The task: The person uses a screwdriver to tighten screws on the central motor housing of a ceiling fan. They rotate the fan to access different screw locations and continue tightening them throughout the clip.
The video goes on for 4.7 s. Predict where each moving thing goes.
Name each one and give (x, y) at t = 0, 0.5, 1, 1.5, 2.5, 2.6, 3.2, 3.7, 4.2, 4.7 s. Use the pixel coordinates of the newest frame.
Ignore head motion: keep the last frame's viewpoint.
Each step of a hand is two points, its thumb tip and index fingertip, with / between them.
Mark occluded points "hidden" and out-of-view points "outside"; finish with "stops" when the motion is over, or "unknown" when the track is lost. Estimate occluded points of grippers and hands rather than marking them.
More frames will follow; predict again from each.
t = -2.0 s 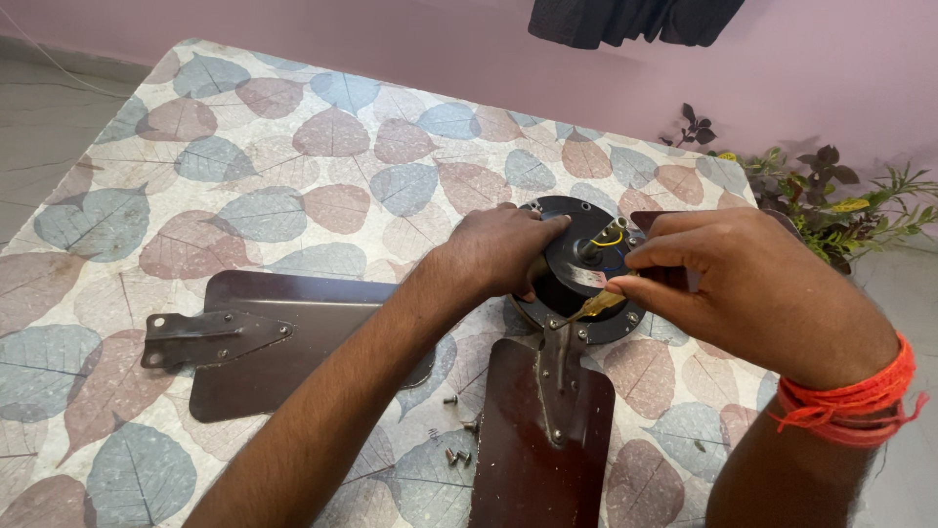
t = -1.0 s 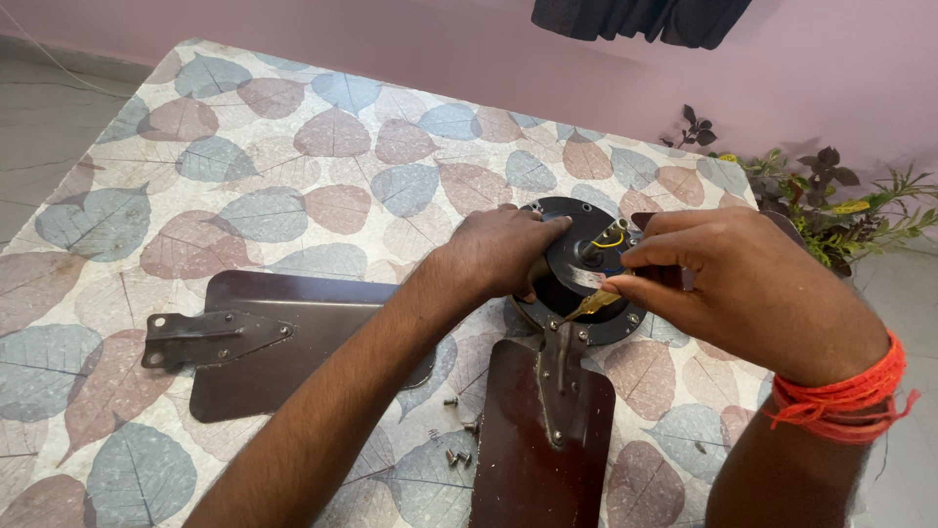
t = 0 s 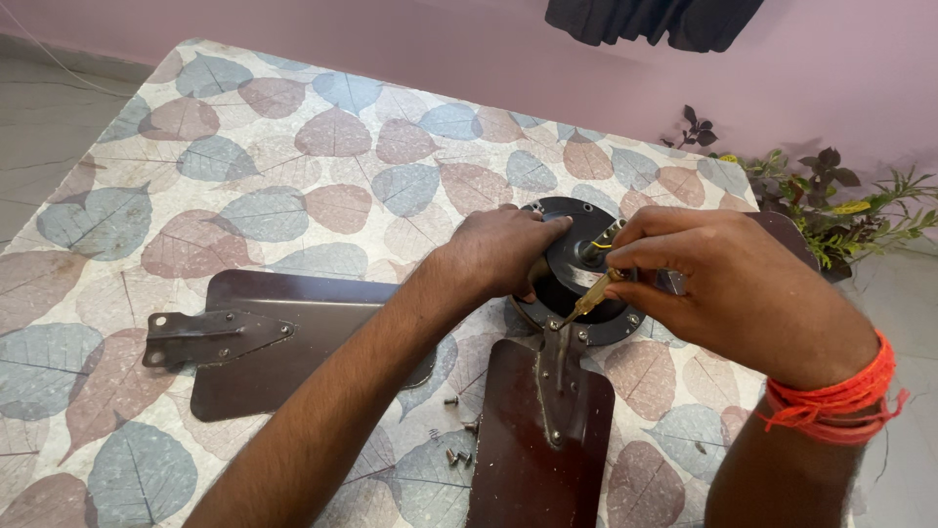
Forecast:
left hand: (525, 311)/(563, 220) (526, 309)/(564, 220) (526, 311)/(564, 219) (527, 309)/(565, 221) (527, 312)/(566, 219) (527, 312)/(564, 221) (529, 311)/(565, 221) (527, 311)/(564, 220) (525, 311)/(566, 219) (593, 324)/(585, 308)
right hand: (611, 298)/(601, 262) (606, 285)/(613, 252) (604, 284)/(615, 253) (602, 274)/(609, 244) (601, 271)/(616, 257) (596, 272)/(614, 255) (601, 273)/(617, 252) (598, 284)/(612, 263) stops

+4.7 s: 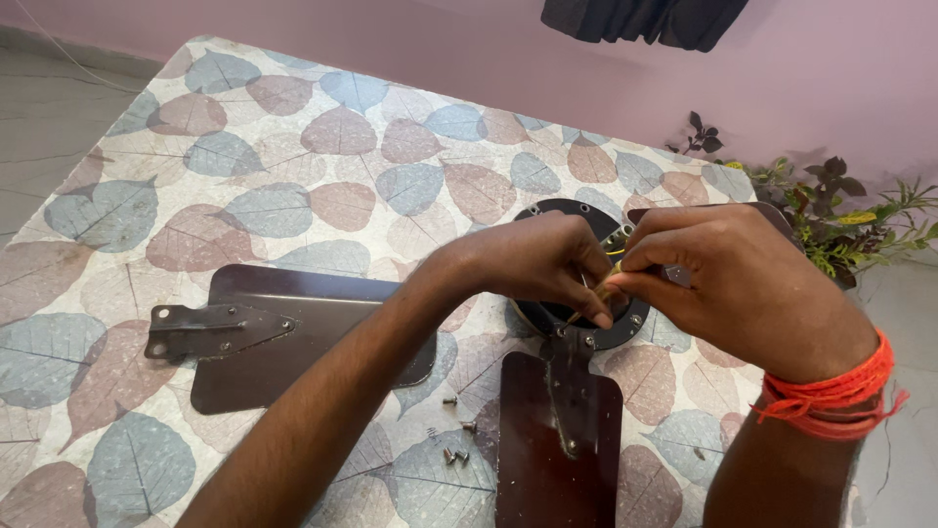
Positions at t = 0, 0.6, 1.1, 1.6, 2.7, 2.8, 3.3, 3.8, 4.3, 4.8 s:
yellow-handled screwdriver: (604, 292) (608, 300) (600, 308) (600, 306) (602, 308) (603, 308) (599, 311) (609, 305) stops
left hand: (597, 327)/(590, 311) (605, 334)/(583, 316) (554, 334)/(545, 201) (543, 335)/(536, 208) (547, 336)/(541, 213) (544, 333)/(541, 210) (595, 287)/(594, 271) (600, 315)/(597, 301) (607, 315)/(610, 306) (612, 314)/(610, 305)
right hand: (608, 286)/(618, 267) (600, 280)/(643, 311) (603, 286)/(654, 315) (611, 291)/(656, 314) (614, 298)/(653, 305) (615, 297)/(653, 307) (601, 300)/(632, 305) (612, 310)/(638, 302) (616, 309)/(637, 302) (622, 304)/(642, 303)

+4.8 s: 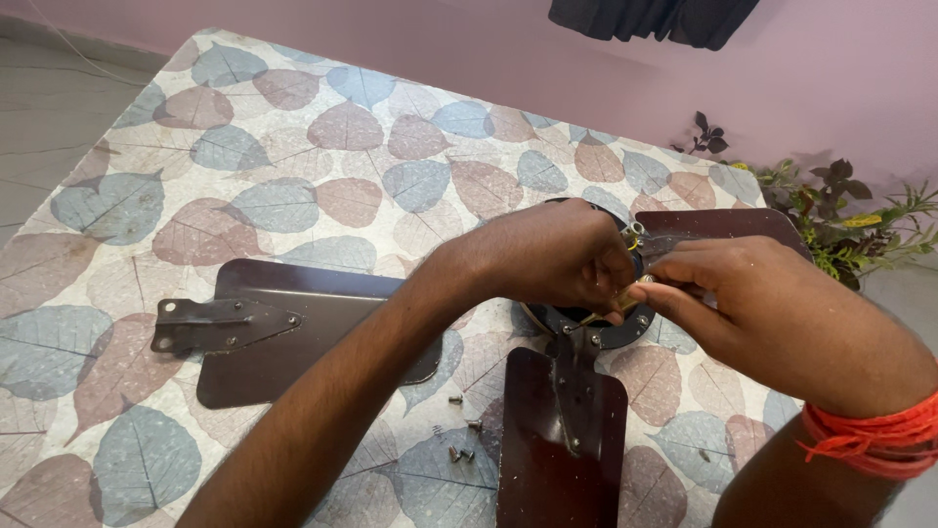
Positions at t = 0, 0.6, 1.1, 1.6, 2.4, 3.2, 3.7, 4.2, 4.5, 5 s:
left hand: (622, 313)/(620, 303) (619, 324)/(608, 298) (605, 319)/(603, 296) (598, 326)/(597, 301) (598, 320)/(615, 305) (600, 316)/(616, 304) (601, 314)/(614, 302) (603, 307)/(616, 299) (600, 313)/(621, 300) (600, 314)/(612, 304)
right hand: (632, 303)/(651, 302) (634, 308)/(642, 291) (630, 300)/(633, 276) (629, 296)/(637, 277) (649, 308)/(645, 275) (644, 307)/(656, 282) (641, 292)/(652, 266) (653, 300)/(654, 265) (651, 301)/(659, 275) (652, 297)/(661, 284)

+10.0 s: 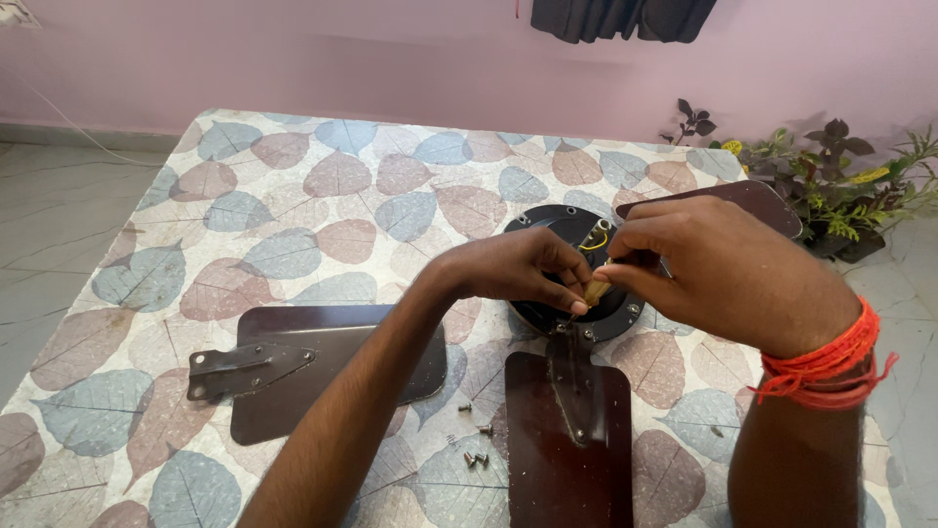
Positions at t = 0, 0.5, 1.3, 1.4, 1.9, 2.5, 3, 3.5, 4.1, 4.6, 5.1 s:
yellow-handled screwdriver: (595, 290) (597, 289) (597, 286) (597, 287) (604, 288) (617, 296) (621, 295) (622, 295) (633, 296) (631, 293) (637, 290)
small metal screw: (560, 326) (560, 326) (560, 326) (560, 326) (561, 325) (557, 321) (559, 323) (561, 320) (505, 299) (450, 386) (454, 391)
left hand: (581, 312)/(588, 300) (583, 311)/(596, 293) (582, 313)/(590, 301) (581, 314)/(592, 301) (563, 324)/(593, 296) (558, 317)/(566, 301) (559, 328)/(560, 319) (560, 320)/(560, 317) (529, 314)/(530, 304) (460, 391)/(450, 384) (462, 402)/(447, 394)
right hand: (603, 285)/(617, 269) (602, 284)/(611, 264) (602, 287)/(602, 257) (600, 289)/(599, 256) (606, 291)/(609, 258) (630, 298)/(630, 263) (628, 295)/(632, 259) (634, 297)/(634, 260) (660, 282)/(658, 262) (660, 282)/(660, 262) (670, 276)/(666, 255)

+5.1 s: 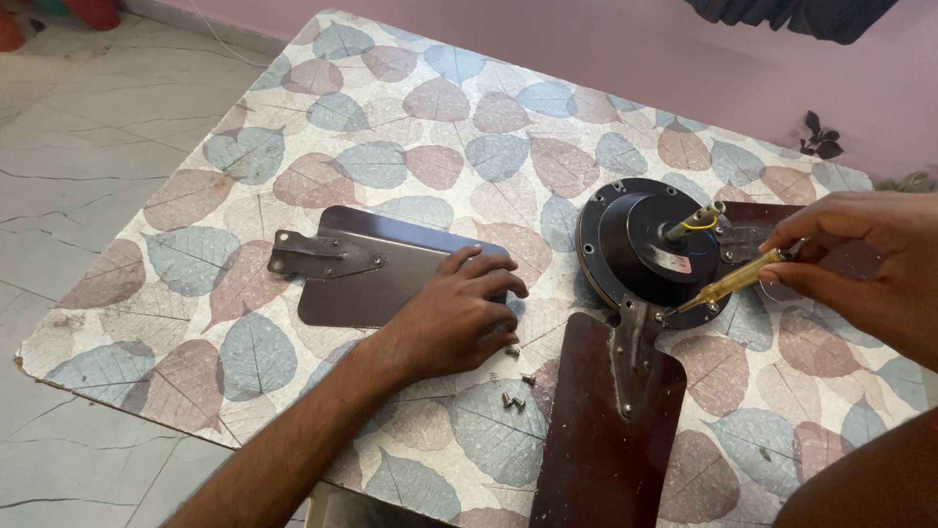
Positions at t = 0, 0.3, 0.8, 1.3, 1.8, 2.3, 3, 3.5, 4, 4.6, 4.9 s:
yellow-handled screwdriver: (727, 283) (728, 284) (730, 284) (724, 283) (707, 275) (716, 262) stops
left hand: (516, 346)/(502, 335) (518, 346)/(505, 333) (519, 334)/(511, 323) (607, 308)/(614, 285) (704, 271)/(700, 244) (694, 285)/(678, 266) (695, 280)/(675, 267) (694, 282)/(682, 267) (694, 283)/(680, 267) (682, 285)/(685, 264) (687, 287)/(708, 269)
right hand: (770, 276)/(771, 254) (771, 276)/(770, 255) (778, 276)/(775, 254) (757, 287)/(760, 252) (729, 270)/(735, 243) (738, 260)/(731, 233) stops

